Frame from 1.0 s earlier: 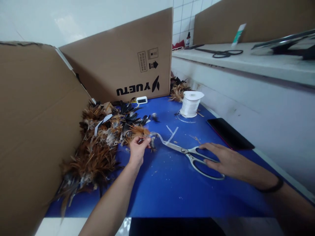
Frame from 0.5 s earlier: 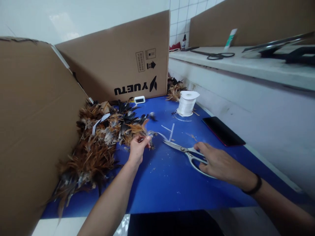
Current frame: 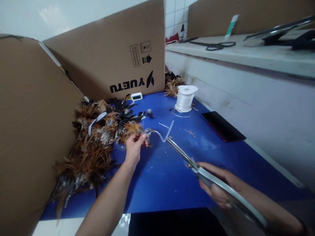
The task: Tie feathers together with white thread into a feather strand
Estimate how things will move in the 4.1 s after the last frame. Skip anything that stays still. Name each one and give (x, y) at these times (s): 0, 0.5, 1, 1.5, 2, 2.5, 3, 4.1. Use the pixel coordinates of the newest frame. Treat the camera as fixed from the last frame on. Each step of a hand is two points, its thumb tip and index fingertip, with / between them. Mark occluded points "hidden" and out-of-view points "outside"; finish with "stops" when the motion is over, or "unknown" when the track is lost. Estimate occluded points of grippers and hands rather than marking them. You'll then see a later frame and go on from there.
large silver scissors: (185, 159) (182, 171) (180, 169) (179, 167) (181, 168) (195, 160) (205, 156) (206, 153)
small bunch of brown feathers: (136, 131) (137, 132) (141, 133) (142, 134) (142, 134) (142, 133) (150, 130) (156, 152)
short piece of white ribbon: (163, 140) (166, 141) (168, 147) (169, 148) (169, 147) (170, 146) (169, 136) (169, 136)
left hand: (146, 135)/(144, 137) (148, 137)/(146, 141) (152, 142)/(151, 144) (153, 143)/(151, 148) (154, 143)/(152, 149) (152, 140)/(152, 142) (155, 141)/(150, 138) (154, 171)/(153, 168)

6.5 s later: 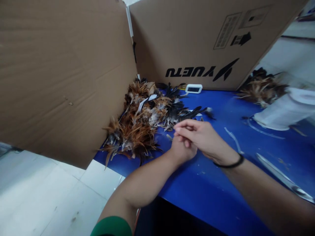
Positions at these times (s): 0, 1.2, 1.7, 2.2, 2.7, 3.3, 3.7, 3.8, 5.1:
small bunch of brown feathers: hidden (200, 129) (202, 128) (202, 128) (210, 128) (198, 126) (200, 128) (202, 128) (193, 123)
right hand: (175, 130)/(175, 131) (209, 145)/(205, 142) (208, 145)/(205, 144) (210, 146)/(206, 145) (211, 139)/(207, 135) (219, 136)/(219, 140) stops

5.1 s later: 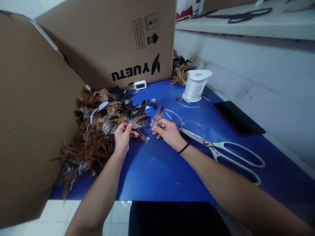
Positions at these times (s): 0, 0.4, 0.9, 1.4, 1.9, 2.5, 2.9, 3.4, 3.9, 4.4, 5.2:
small bunch of brown feathers: (134, 122) (137, 123) (138, 123) (141, 122) (148, 124) (147, 124) (149, 125) (149, 124) (152, 123) (148, 125) (146, 123)
left hand: (132, 124)/(131, 127) (136, 125)/(135, 128) (133, 124)/(131, 127) (143, 131)/(140, 129) (148, 133)/(145, 134) (148, 134)/(145, 134) (148, 134)/(144, 133) (149, 135)/(145, 133) (149, 134)/(148, 135) (147, 134)/(149, 138) (147, 131)/(147, 133)
right hand: (153, 127)/(157, 128) (143, 132)/(146, 133) (147, 132)/(149, 133) (149, 129)/(153, 131) (148, 131)/(151, 134) (149, 132)/(150, 135) (148, 132)/(149, 135) (150, 130)/(152, 136) (151, 128)/(154, 134) (149, 132)/(149, 134) (159, 131)/(159, 131)

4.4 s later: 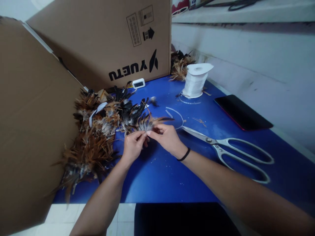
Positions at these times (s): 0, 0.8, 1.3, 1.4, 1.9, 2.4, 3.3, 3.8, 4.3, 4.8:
small bunch of brown feathers: (148, 125) (145, 123) (140, 120) (138, 120) (146, 124) (145, 124) (144, 124) (142, 122) (144, 122) (145, 124)
left hand: (147, 134)/(150, 138) (147, 131)/(147, 133) (140, 128)/(141, 129) (138, 127)/(139, 128) (149, 134)/(150, 137) (148, 133)/(151, 136) (148, 134)/(150, 135) (145, 131)/(147, 133) stops
right hand: (149, 132)/(149, 134) (159, 131)/(160, 130) (162, 127)/(162, 129) (160, 127)/(161, 128) (155, 129)/(157, 124) (158, 124)/(158, 121) (152, 126)/(157, 130) (157, 119)/(160, 124) (155, 121)/(158, 123) (151, 128)/(153, 128)

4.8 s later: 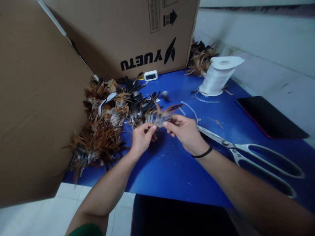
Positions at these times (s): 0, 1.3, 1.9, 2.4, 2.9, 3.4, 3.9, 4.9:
small bunch of brown feathers: (157, 117) (160, 119) (149, 110) (140, 107) (142, 109) (149, 111) (148, 111) (151, 112)
left hand: (157, 126)/(158, 130) (159, 128)/(160, 130) (150, 121)/(151, 123) (144, 118)/(145, 119) (145, 119)/(146, 120) (150, 122)/(150, 124) (150, 122)/(148, 124) (152, 122)/(151, 123)
right hand: (163, 123)/(166, 122) (163, 124)/(163, 123) (169, 121)/(168, 120) (161, 122)/(156, 121) (161, 118)/(161, 120) (171, 115)/(169, 118) (175, 114)/(174, 118) (168, 119)/(168, 119)

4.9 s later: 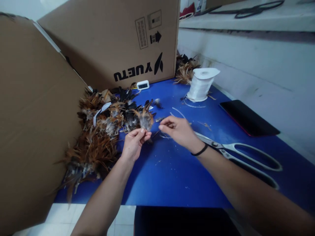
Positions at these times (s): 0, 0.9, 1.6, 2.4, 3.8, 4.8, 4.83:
small bunch of brown feathers: (145, 120) (148, 125) (149, 125) (140, 117) (128, 113) (148, 121) (148, 121)
left hand: (146, 130)/(146, 131) (153, 135)/(154, 138) (155, 137)/(156, 140) (140, 127)/(141, 129) (131, 124)/(133, 126) (149, 131)/(149, 134) (149, 131)/(150, 134)
right hand: (161, 126)/(161, 125) (157, 127)/(158, 126) (160, 131)/(156, 133) (158, 131)/(156, 131) (151, 139)/(152, 142) (152, 138)/(155, 134) (151, 139)/(154, 135)

